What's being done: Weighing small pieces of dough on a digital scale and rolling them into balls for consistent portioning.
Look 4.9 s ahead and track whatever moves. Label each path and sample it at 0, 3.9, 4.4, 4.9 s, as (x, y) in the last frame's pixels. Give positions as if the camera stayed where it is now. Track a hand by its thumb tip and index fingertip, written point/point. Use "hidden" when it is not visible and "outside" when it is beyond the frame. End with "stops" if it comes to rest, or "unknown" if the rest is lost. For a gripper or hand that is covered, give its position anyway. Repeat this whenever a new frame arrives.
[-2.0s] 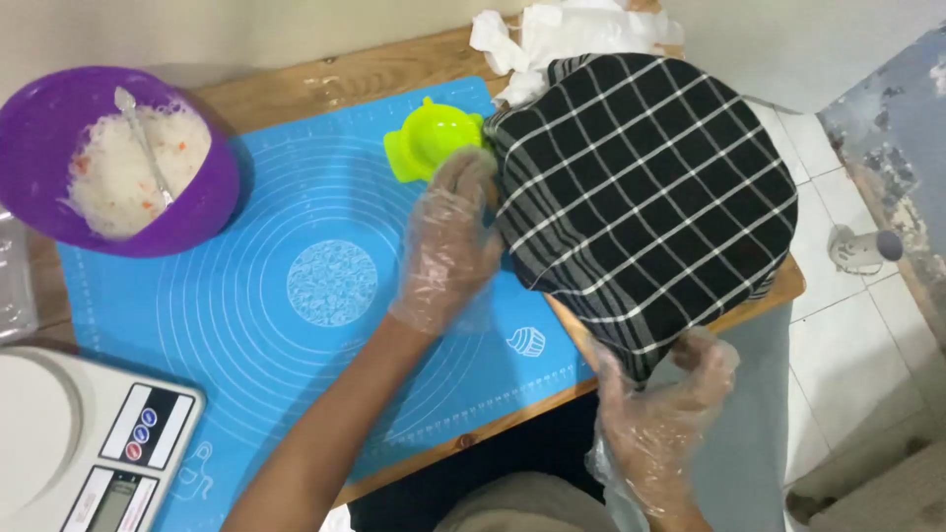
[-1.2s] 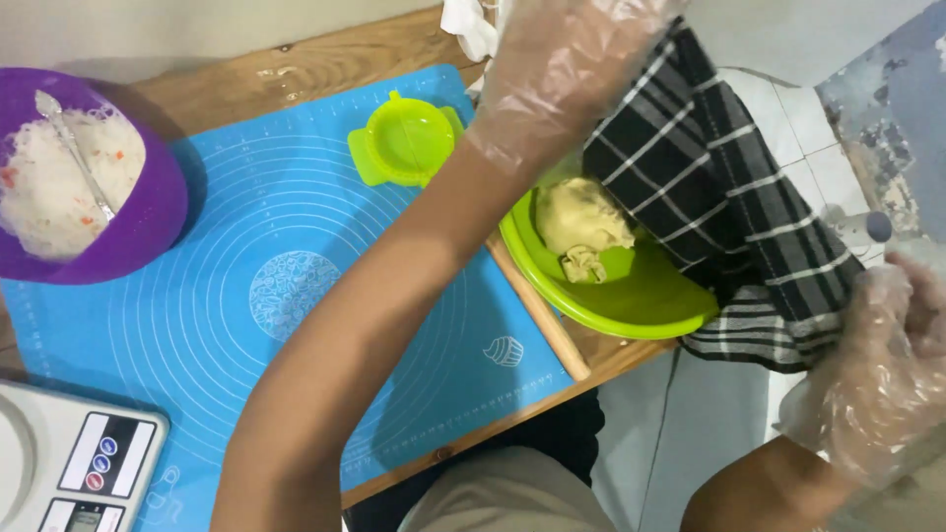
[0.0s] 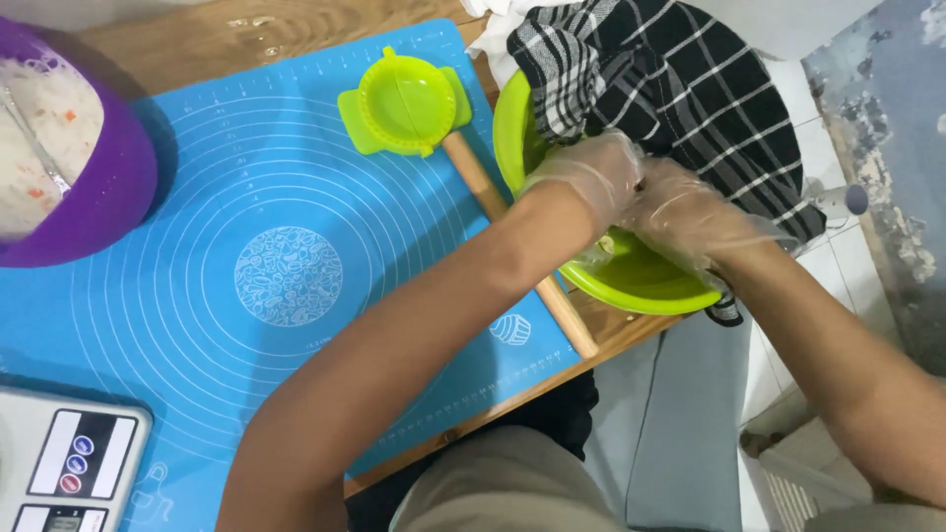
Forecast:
yellow dough portion: hidden (330, 517) outside outside
left hand: (624, 189)/(616, 189) (386, 291)/(396, 278) outside/(223, 521) outside
right hand: (600, 192)/(601, 206) (321, 522)/(271, 507) outside outside

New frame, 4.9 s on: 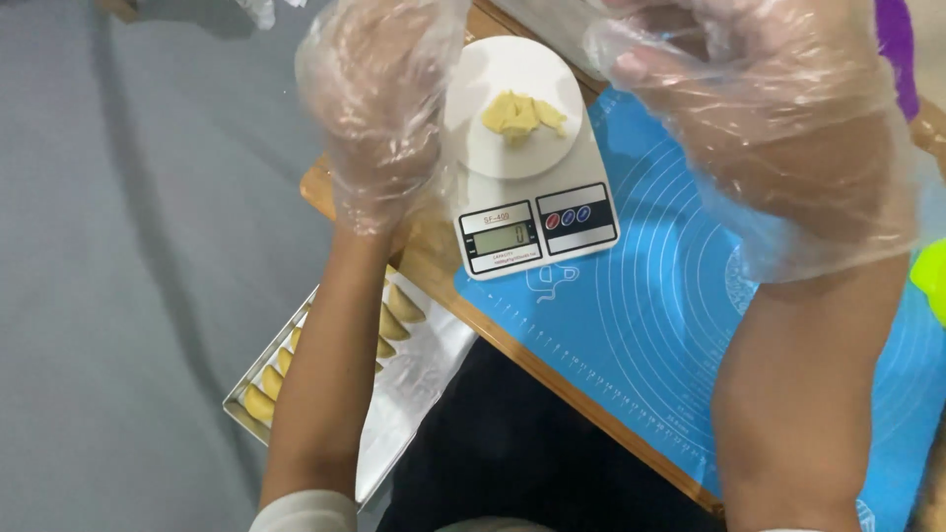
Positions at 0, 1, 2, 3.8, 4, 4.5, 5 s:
yellow dough portion: (520, 114) (544, 130) hidden (568, 101) stops
small strip of yellow dough: hidden hidden (524, 99) hidden (612, 72) (567, 98) (566, 91)
left hand: (397, 62)/(362, 12) (535, 86)/(528, 58) (545, 97)/(532, 79) (508, 106)/(519, 73) (545, 108)/(523, 58) (546, 95)/(545, 74) (541, 101)/(523, 80)
right hand: (615, 43)/outside (557, 142)/(551, 99) (563, 85)/(563, 118) unknown

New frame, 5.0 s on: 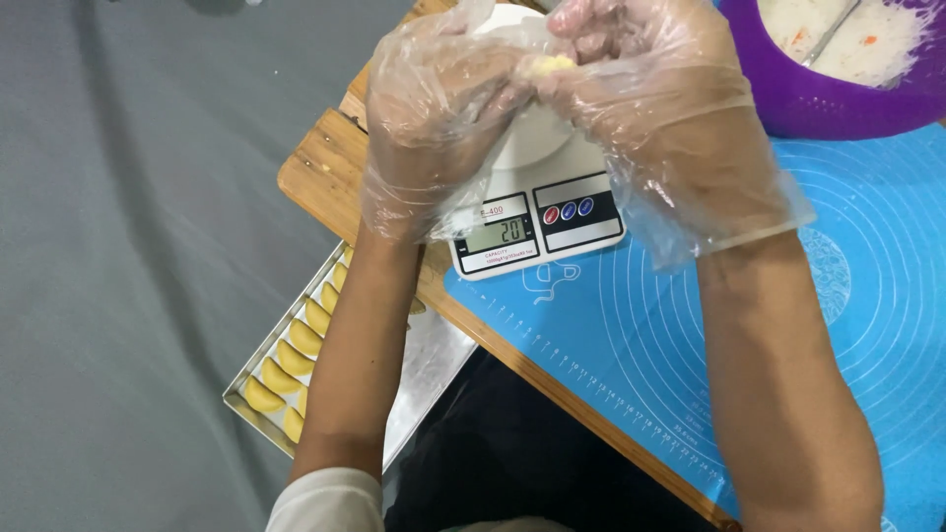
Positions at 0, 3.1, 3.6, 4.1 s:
small strip of yellow dough: (550, 65) hidden (848, 194) outside
left hand: (525, 77)/(503, 54) (444, 60)/(433, 19) (717, 103)/(738, 60) outside

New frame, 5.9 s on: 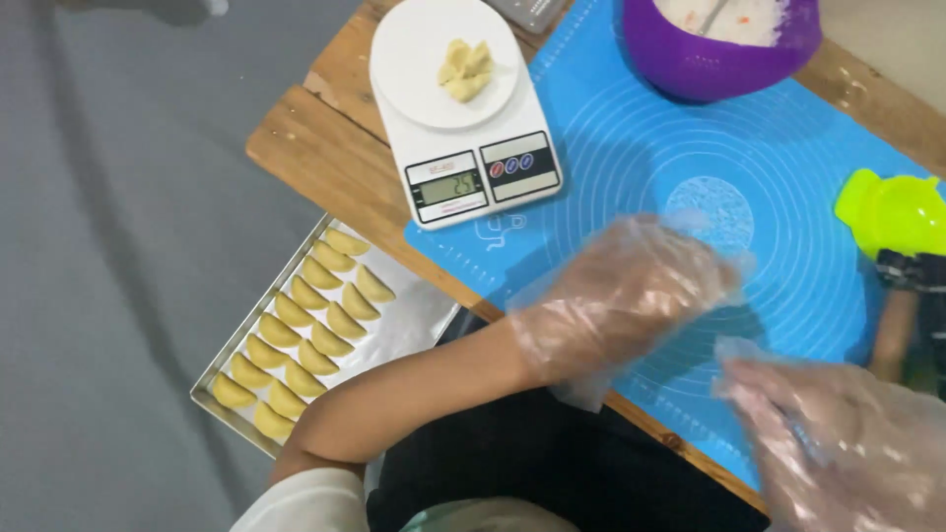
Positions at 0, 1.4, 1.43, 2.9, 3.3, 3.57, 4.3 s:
yellow dough portion: (464, 69) (419, 105) (422, 106) (762, 182) (741, 207) (733, 223) (737, 234)
left hand: (735, 280)/(724, 298) (432, 144)/(421, 59) (439, 147)/(425, 58) (764, 175)/(784, 150) (727, 223)/(745, 182) (729, 219)/(748, 195) (727, 234)/(765, 193)
right hand: (745, 401)/(732, 364) (447, 189)/(482, 91) (463, 191)/(479, 97) (725, 204)/(793, 160) (708, 234)/(760, 184) (720, 223)/(739, 200) (745, 233)/(760, 227)

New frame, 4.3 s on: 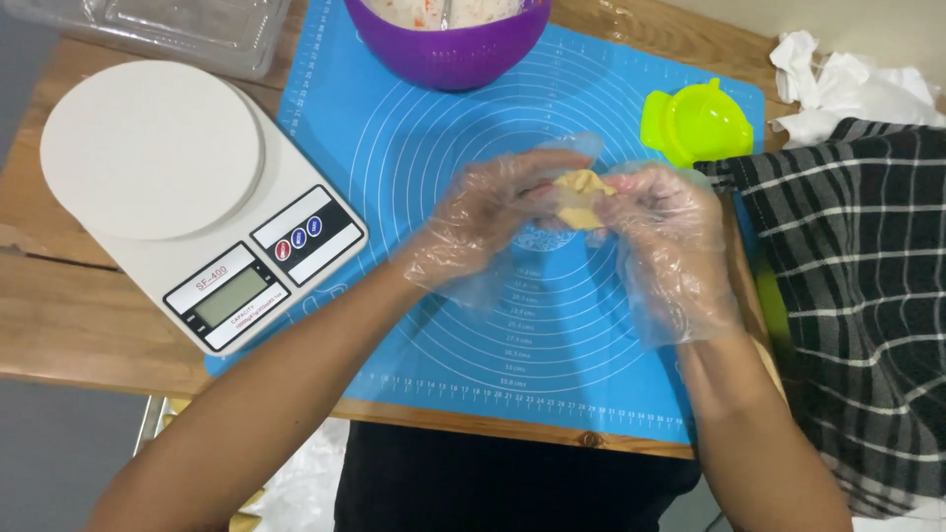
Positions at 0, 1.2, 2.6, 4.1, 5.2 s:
yellow dough portion: (581, 199) (581, 184) (603, 224) (588, 218) (594, 199)
wooden rolling pin: (746, 288) (746, 288) (740, 307) (724, 279) (724, 279)
left hand: (570, 203)/(591, 151) (581, 181)/(586, 180) (586, 237)/(589, 205) (578, 251)/(587, 192) (565, 223)/(576, 204)
right hand: (592, 196)/(604, 184) (592, 178)/(598, 158) (597, 210)/(608, 191) (584, 234)/(591, 216) (592, 207)/(582, 177)

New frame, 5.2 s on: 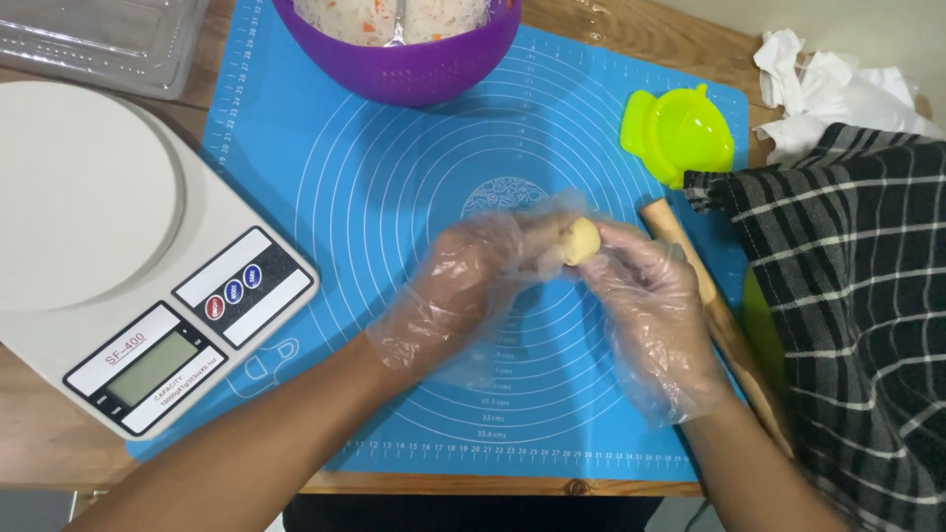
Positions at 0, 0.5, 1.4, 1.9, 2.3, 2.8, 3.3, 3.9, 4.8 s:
yellow dough portion: (579, 241) (569, 252) (561, 250) (575, 295) (565, 242) (564, 255) (558, 239) (569, 246) (555, 283)
left hand: (546, 265)/(559, 242) (535, 240)/(553, 229) (571, 253)/(574, 227) (562, 253)/(572, 248) (550, 243)/(551, 213) (551, 261)/(578, 215) (568, 245)/(574, 204) (572, 260)/(569, 221) (572, 262)/(565, 247)
right hand: (578, 256)/(565, 219) (569, 269)/(578, 229) (554, 270)/(572, 257) (569, 252)/(579, 229) (585, 257)/(597, 211) (577, 258)/(607, 216) (607, 242)/(596, 221) (581, 254)/(599, 220) (572, 277)/(563, 236)

